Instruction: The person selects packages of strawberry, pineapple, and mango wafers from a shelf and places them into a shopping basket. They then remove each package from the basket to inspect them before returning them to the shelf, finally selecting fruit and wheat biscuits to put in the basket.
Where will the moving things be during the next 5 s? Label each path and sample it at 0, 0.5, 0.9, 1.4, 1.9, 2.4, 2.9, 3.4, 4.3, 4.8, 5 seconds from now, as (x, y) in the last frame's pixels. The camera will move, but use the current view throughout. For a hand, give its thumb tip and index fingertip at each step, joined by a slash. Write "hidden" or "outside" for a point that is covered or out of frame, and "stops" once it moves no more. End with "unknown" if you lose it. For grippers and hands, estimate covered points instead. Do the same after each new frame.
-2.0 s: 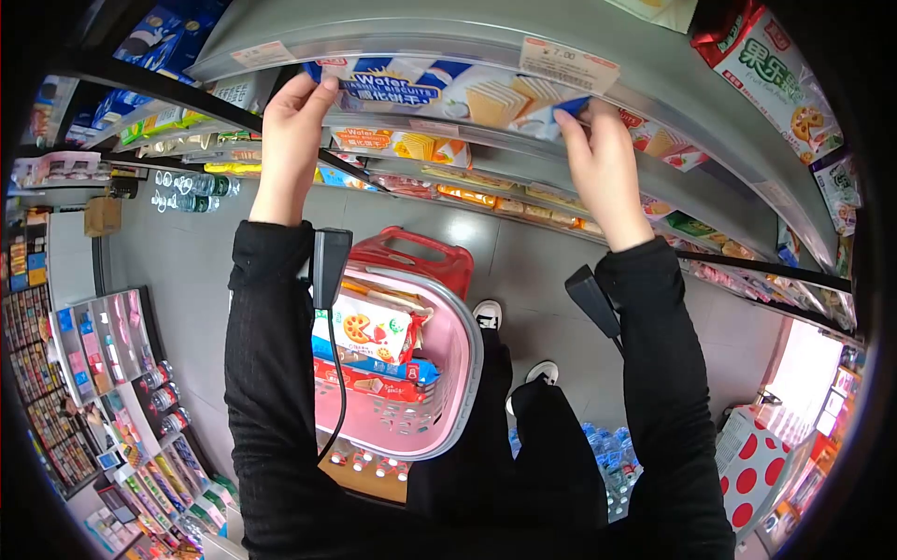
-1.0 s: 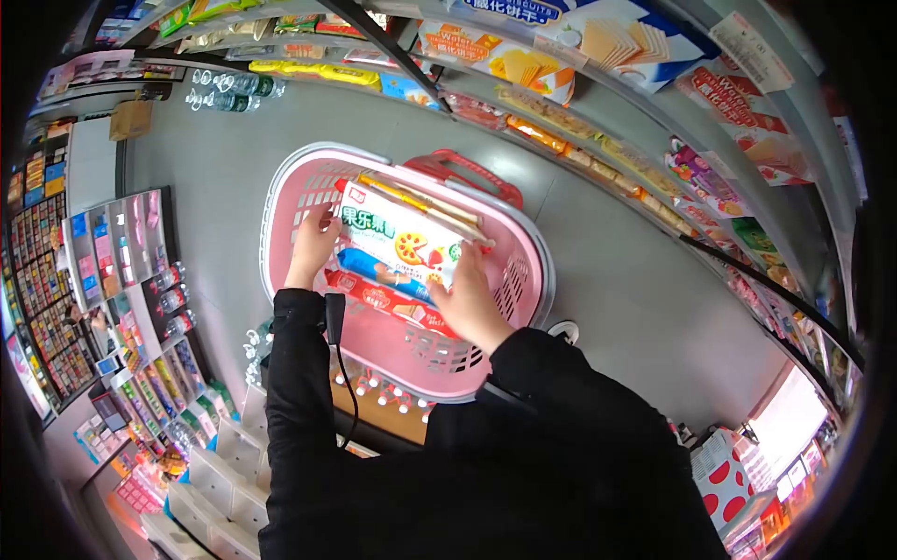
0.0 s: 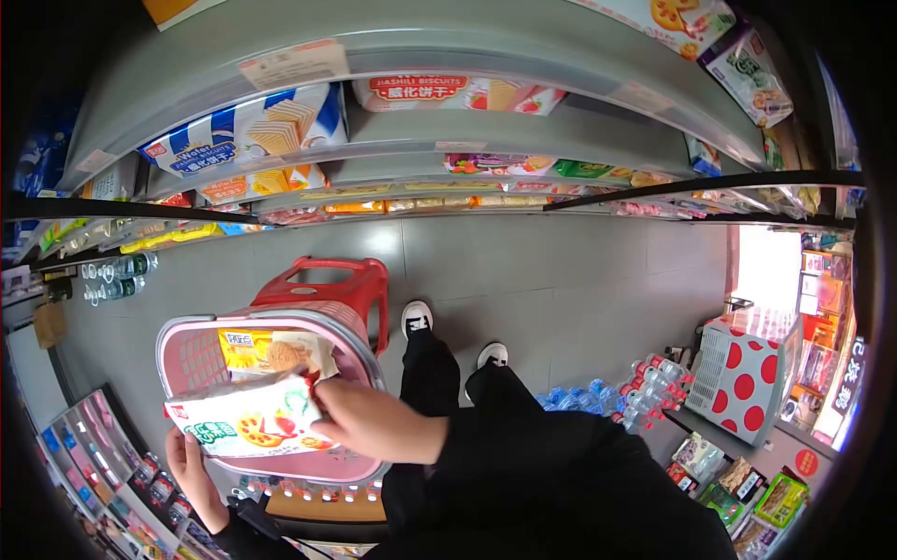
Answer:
white strawberry fruit biscuit pack: (249, 419) (534, 369) (617, 420) (635, 452) (733, 216) (659, 37) (645, 24) stops
yellow and cream wheat biscuit pack: (275, 351) (275, 351) (275, 351) (275, 351) (275, 351) (275, 351) (275, 351) (275, 351) (277, 353) (253, 381) (243, 410)
left hand: (186, 435)/(186, 425) (434, 395)/(425, 377) (555, 446)/(547, 433) (543, 516)/(533, 498) (692, 262)/(676, 172) outside outside (262, 405)/(258, 390) (237, 352)/(227, 344) (212, 377)/(208, 372) (207, 417)/(210, 416)
right hand: (320, 429)/(332, 403) (609, 372)/(606, 354) (670, 417)/(667, 405) (702, 442)/(698, 424) (789, 254)/(780, 227) (738, 81)/(727, 69) (767, 123)/(763, 95) (515, 386)/(493, 353) (313, 348)/(321, 339) (289, 385)/(294, 353) (280, 404)/(279, 361)

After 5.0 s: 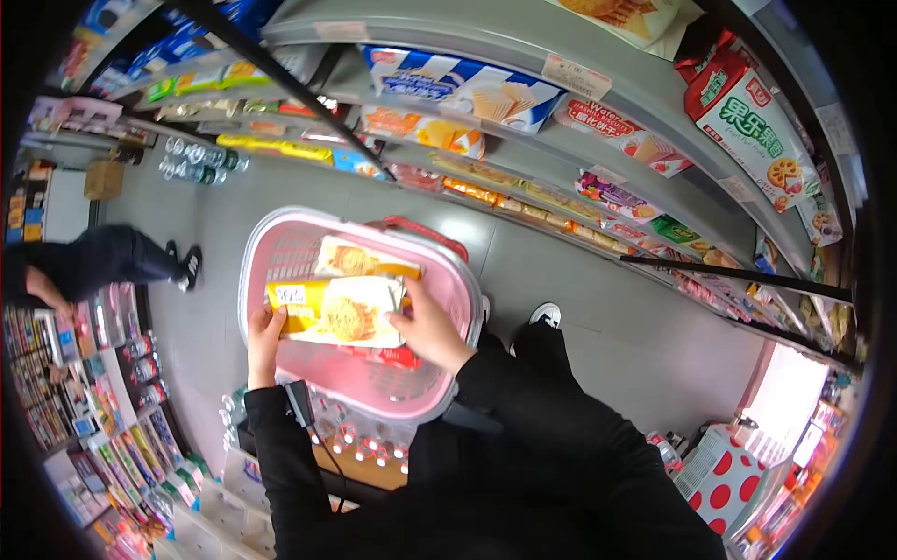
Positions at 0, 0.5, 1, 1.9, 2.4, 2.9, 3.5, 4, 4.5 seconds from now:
yellow and cream wheat biscuit pack: (335, 311) (318, 332) (529, 349) (746, 142) (582, 7) (562, 18) (594, 19) stops
left hand: (283, 307)/(284, 307) (258, 343)/(253, 326) (342, 378)/(319, 326) (578, 29)/outside outside outside (333, 304)/(326, 288) (329, 256)/(318, 247) (331, 256)/(320, 244)
right hand: (388, 314)/(403, 278) (386, 328)/(385, 301) (692, 339)/(673, 288) (798, 240)/(796, 222) (689, 66)/(693, 44) (691, 122)/(703, 83) (400, 333)/(399, 308) (404, 279)/(416, 276) (403, 281)/(413, 273)

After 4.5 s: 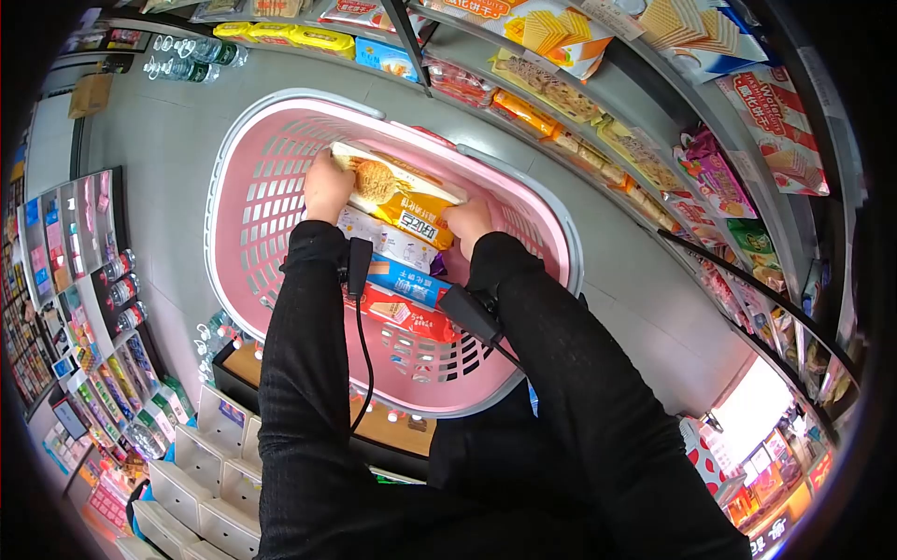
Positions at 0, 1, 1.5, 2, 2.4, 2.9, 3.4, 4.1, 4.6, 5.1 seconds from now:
yellow and cream wheat biscuit pack: (397, 196) outside hidden hidden hidden hidden hidden hidden hidden hidden
left hand: (344, 170)/(330, 152) (313, 523)/(259, 427) unknown
right hand: (441, 215)/(453, 206) (771, 491)/(776, 396) (798, 471)/(785, 430) unknown

